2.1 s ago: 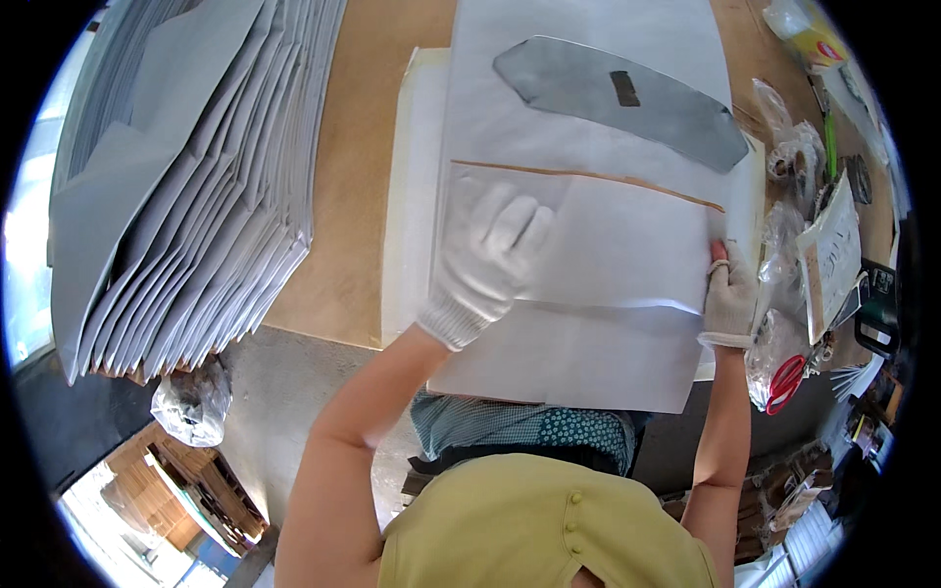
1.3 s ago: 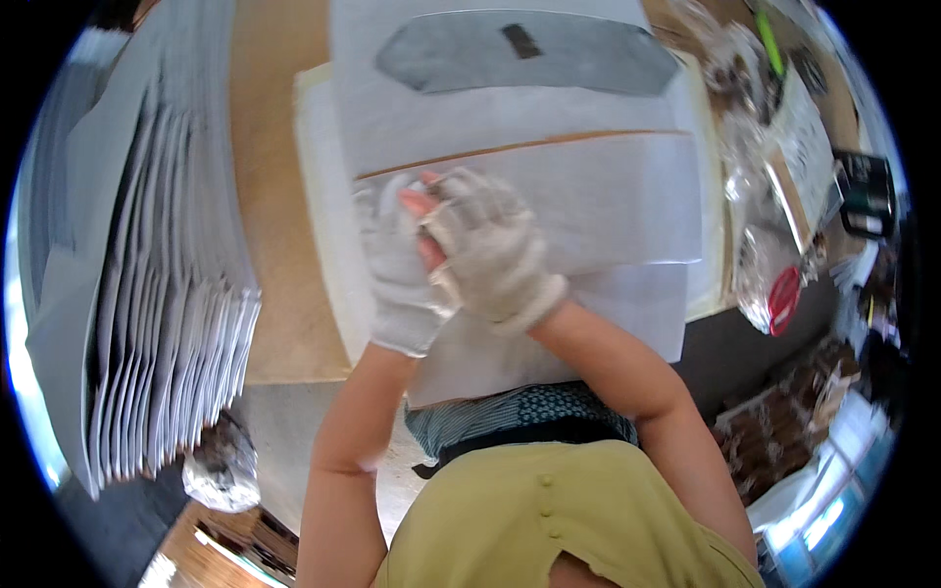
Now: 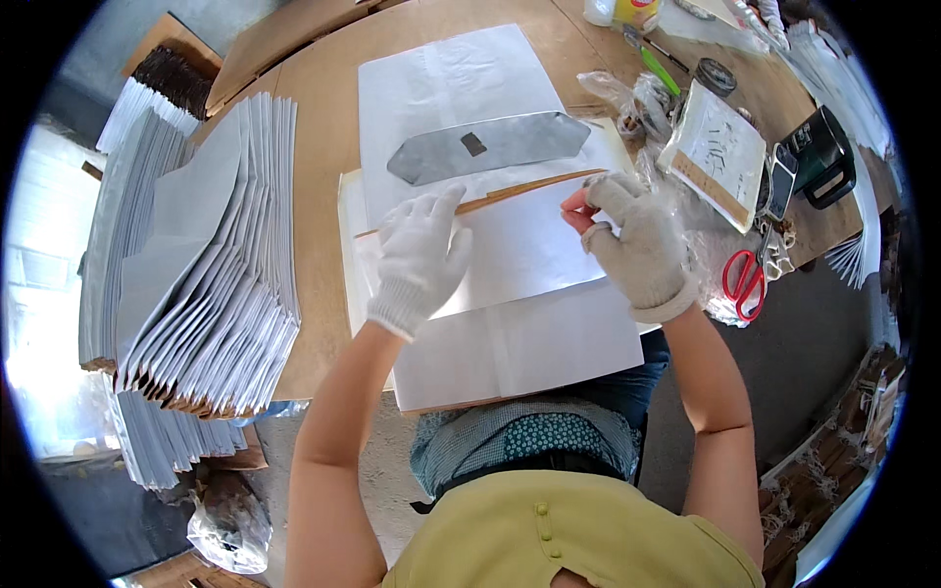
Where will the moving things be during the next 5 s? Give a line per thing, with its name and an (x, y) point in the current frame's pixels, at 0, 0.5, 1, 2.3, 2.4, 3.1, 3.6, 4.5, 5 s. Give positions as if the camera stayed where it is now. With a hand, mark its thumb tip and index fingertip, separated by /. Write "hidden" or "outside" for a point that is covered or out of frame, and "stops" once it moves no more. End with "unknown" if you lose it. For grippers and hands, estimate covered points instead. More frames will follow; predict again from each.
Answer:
white paper sack with brown lining: (482, 179) (493, 205) (513, 196) (488, 220) (487, 221) (492, 225) (484, 197) (478, 195) (497, 191)
left hand: (459, 236)/(461, 194) (516, 394)/(503, 385) (554, 301)/(556, 278) (388, 351)/(398, 332) (393, 351)/(399, 332) (405, 351)/(403, 328) (400, 286)/(397, 307) (475, 286)/(453, 256) (460, 279)/(445, 249)
right hand: (583, 233)/(577, 212) (576, 257)/(571, 250) (641, 268)/(634, 265) (641, 305)/(612, 292) (649, 298)/(617, 291) (613, 287)/(603, 290) (642, 242)/(632, 229) (485, 259)/(473, 217) (615, 230)/(615, 194)

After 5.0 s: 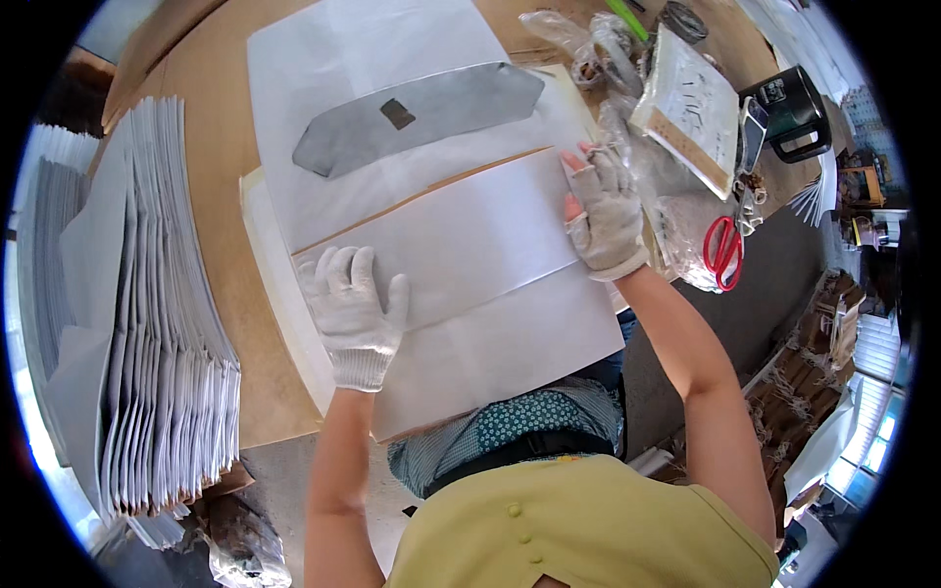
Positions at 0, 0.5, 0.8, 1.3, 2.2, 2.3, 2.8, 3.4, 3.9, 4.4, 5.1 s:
white paper sack with brown lining: (423, 169) (407, 174) (412, 192) (421, 163) (427, 178) (429, 177) (420, 183) (427, 189) (432, 172) (425, 161) (433, 155)
left hand: (397, 282)/(372, 251) (416, 324)/(421, 283) (489, 423)/(476, 421) (508, 291)/(504, 262) (477, 218)/(471, 216) (477, 218)/(470, 216) (349, 302)/(358, 254) (399, 313)/(357, 268) (452, 298)/(400, 247) (478, 252)/(429, 228) (464, 268)/(429, 232)
right hand: (572, 195)/(570, 154) (561, 222)/(557, 205) (555, 269)/(547, 254) (611, 251)/(606, 243) (542, 319)/(536, 273) (540, 323)/(531, 281) (510, 299)/(507, 228) (521, 407)/(490, 400) (517, 285)/(493, 245) (360, 329)/(352, 326) (309, 300)/(306, 292)

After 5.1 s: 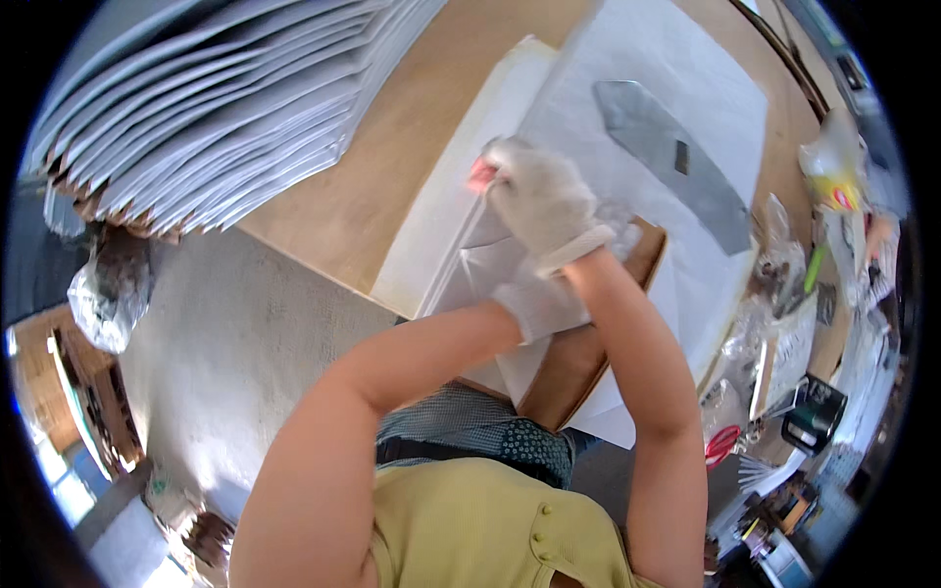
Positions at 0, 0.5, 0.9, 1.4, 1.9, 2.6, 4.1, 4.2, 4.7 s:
gray metal template plate: (678, 159) (672, 156) (600, 317) (569, 312) (561, 305) (622, 308) (583, 307) (574, 304) (736, 216)
white paper sack with brown lining: (635, 191) (632, 195) (610, 221) (610, 221) (610, 221) (607, 232) (662, 184) (647, 166) outside
left hand: (600, 291)/(601, 240) (536, 301)/(547, 232) (481, 300)/(503, 252) (461, 281)/(472, 273) (501, 331)/(511, 326) (566, 262)/(583, 202) (467, 258)/(473, 230) (471, 270)/(483, 247) unknown
right hand: (483, 179)/(486, 170) (722, 261)/(737, 256) (694, 370)/(701, 353) (658, 359)/(674, 348) (644, 370)/(660, 344) (631, 346)/(673, 287) (660, 360)/(675, 336) (643, 363)/(670, 337) (766, 307)/(767, 293)

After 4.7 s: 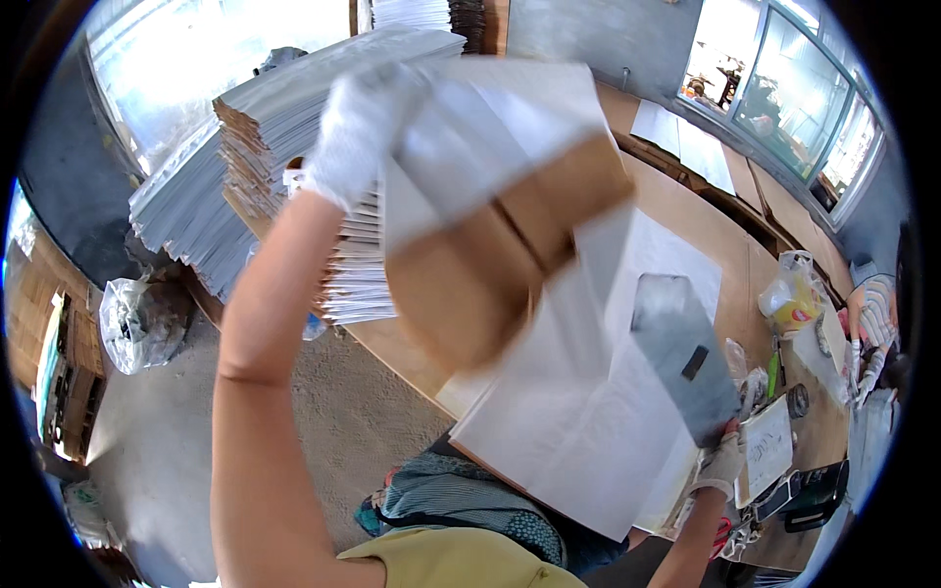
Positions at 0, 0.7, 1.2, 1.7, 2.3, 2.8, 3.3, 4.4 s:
gray metal template plate: (688, 357) (637, 361) stops
white paper sack with brown lining: (493, 169) (459, 152) stops
white paper sack with brown lining: (595, 404) (595, 404) (600, 367) (586, 390) (588, 384) (606, 356) (604, 352) (575, 382)
left hand: (425, 80)/(413, 95) (283, 212)/(281, 191) (521, 366)/(513, 369) (528, 359)/(537, 344) (559, 394)/(563, 367) (592, 374)/(608, 351) (608, 380)/(635, 348) (587, 464)/(595, 449)
right hand: (731, 422)/(732, 414) (618, 547)/(629, 516) (715, 463)/(711, 452) (670, 439)/(666, 448) (588, 399)/(603, 376) (663, 434)/(672, 416) (666, 412)/(667, 404) (656, 495)/(659, 491)

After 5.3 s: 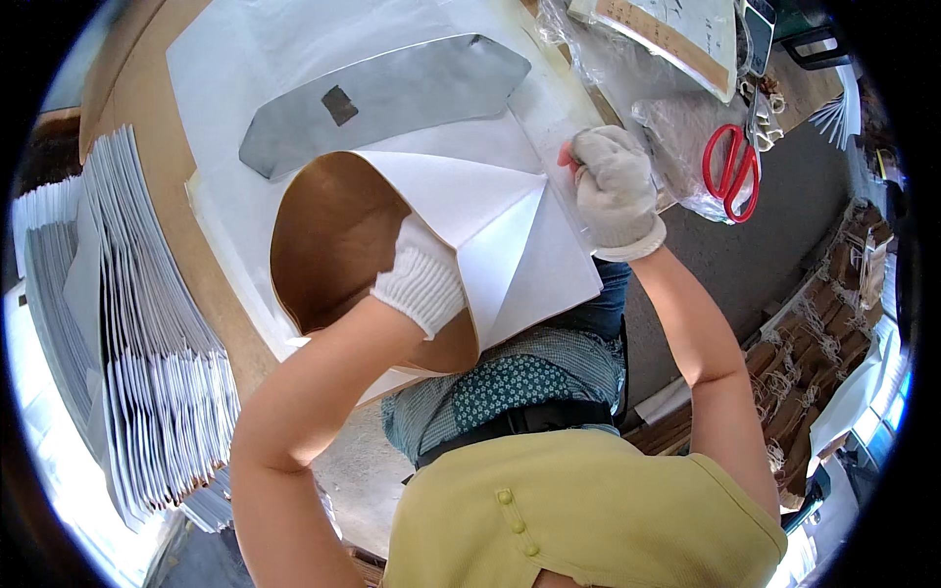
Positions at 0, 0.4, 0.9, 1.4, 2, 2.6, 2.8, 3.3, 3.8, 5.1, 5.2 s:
gray metal template plate: (368, 100) (368, 100) (368, 100) (368, 100) (368, 100) (368, 100) (368, 70) (408, 251) (394, 265) (484, 206) (484, 206)
white paper sack with brown lining: (390, 147) (343, 180) (348, 190) (246, 242) (259, 222) (254, 212) (239, 218) (257, 248) (257, 248) (339, 195) (339, 196)
left hand: (484, 225)/(485, 193) (437, 233)/(454, 209) (412, 161)/(405, 164) (255, 316)/(273, 250) (343, 270)/(291, 233) (382, 252)/(318, 211) (375, 285)/(315, 251) (348, 334)/(326, 312) (358, 336)/(347, 331) (353, 268)/(356, 246) (353, 279)/(363, 254)
right hand: (584, 163)/(569, 156) (522, 233)/(503, 189) (505, 315)/(470, 295) (449, 231)/(424, 157) (491, 363)/(451, 357) (461, 59)/(459, 17) (521, 45)/(534, 14) (564, 163)/(558, 137) (523, 154)/(505, 136) (513, 221)/(464, 161) (517, 220)/(472, 170)

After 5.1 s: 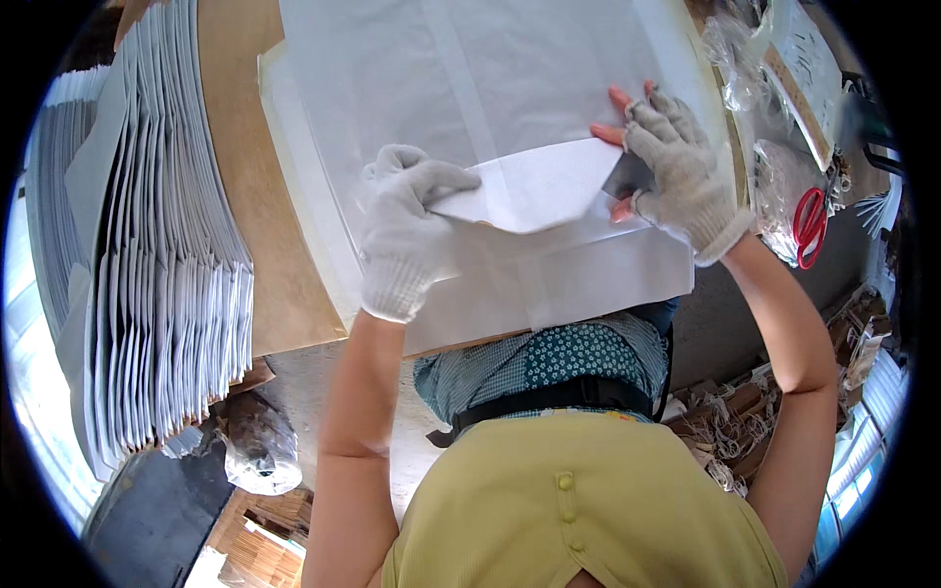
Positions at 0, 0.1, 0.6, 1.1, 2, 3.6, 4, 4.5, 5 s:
gray metal template plate: (628, 173) (628, 173) (628, 173) (628, 173) outside (507, 1) stops
white paper sack with brown lining: (485, 110) (479, 112) (481, 110) (455, 33) (36, 274) (72, 212) stops
white paper sack with brown lining: hidden hidden hidden hidden (475, 59) (474, 76) (478, 78) (476, 55) (468, 58)
left hand: (450, 198)/(467, 174) (445, 209)/(471, 184) (474, 216)/(463, 175) (384, 222)/(374, 191) unknown
right hand: (624, 200)/(602, 127) (627, 200)/(606, 139) (530, 197)/(498, 159) (622, 151)/(597, 116) (703, 14)/outside (656, 87)/(661, 100) (547, 106)/(533, 55) (649, 95)/(649, 66) (633, 191)/(625, 170)

